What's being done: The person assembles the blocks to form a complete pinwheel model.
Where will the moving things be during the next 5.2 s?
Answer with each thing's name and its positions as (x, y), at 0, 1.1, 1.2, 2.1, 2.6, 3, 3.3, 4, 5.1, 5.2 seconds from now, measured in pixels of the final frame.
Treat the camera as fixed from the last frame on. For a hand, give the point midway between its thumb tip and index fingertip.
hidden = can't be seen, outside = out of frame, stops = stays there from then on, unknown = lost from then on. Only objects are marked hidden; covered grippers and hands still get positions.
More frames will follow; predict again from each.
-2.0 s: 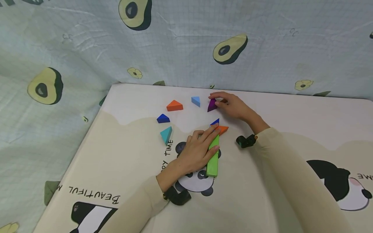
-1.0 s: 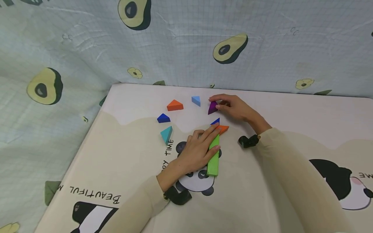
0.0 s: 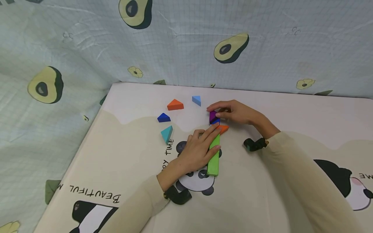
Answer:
right hand: (210, 114) (208, 114) (208, 114) (209, 114) (209, 112) (213, 108) (219, 112) (215, 125) stops

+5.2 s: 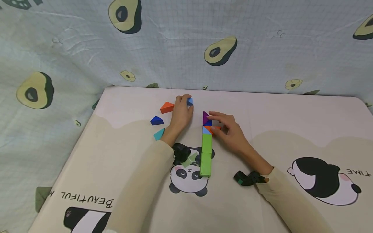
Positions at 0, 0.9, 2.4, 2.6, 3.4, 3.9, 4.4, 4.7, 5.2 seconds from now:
light blue triangular block: (189, 102) (190, 101) (189, 101) (189, 101) (189, 101) (190, 101) (190, 104) (194, 109) (197, 118)
left hand: (188, 101) (190, 100) (202, 114) (202, 114) (189, 100) (190, 101) (192, 104) (195, 111) (198, 119)

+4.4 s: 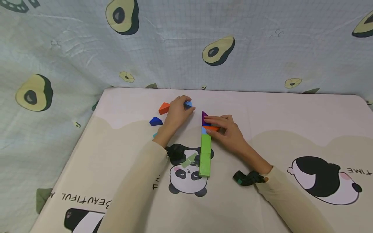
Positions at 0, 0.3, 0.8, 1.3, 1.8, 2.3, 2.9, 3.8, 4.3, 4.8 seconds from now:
light blue triangular block: (188, 104) (192, 109) (196, 118) (198, 119) stops
left hand: (191, 104) (194, 111) (197, 119) stops

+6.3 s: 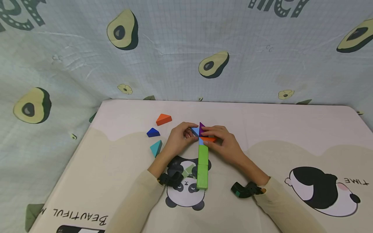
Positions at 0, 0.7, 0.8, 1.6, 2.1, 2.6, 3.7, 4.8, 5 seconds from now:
orange triangular block: (164, 119) (164, 119) (164, 119) (164, 119) (164, 119) (164, 118) (165, 118) (186, 135) (187, 136)
left hand: (195, 132) (194, 132) (194, 132) (194, 131) (188, 125) (166, 115) (163, 118) (183, 134) (185, 135)

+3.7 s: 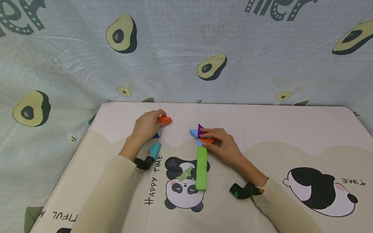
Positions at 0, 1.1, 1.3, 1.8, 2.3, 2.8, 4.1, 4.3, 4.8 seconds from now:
orange triangular block: (164, 120) (185, 136) (186, 138) (187, 137) stops
left hand: (162, 119) (182, 135) (184, 137) (184, 135) (187, 134) stops

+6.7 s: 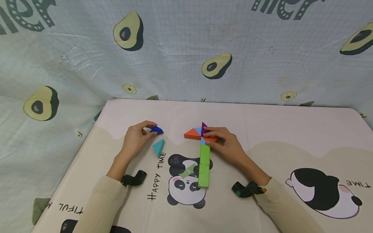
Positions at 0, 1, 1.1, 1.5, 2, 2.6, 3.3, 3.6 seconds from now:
dark blue triangular block: (156, 131) (180, 131) (182, 132) (188, 139) (192, 142) (194, 142) stops
left hand: (154, 129) (175, 132) (177, 133) (185, 139) (189, 142) (189, 143) (192, 141) (192, 141)

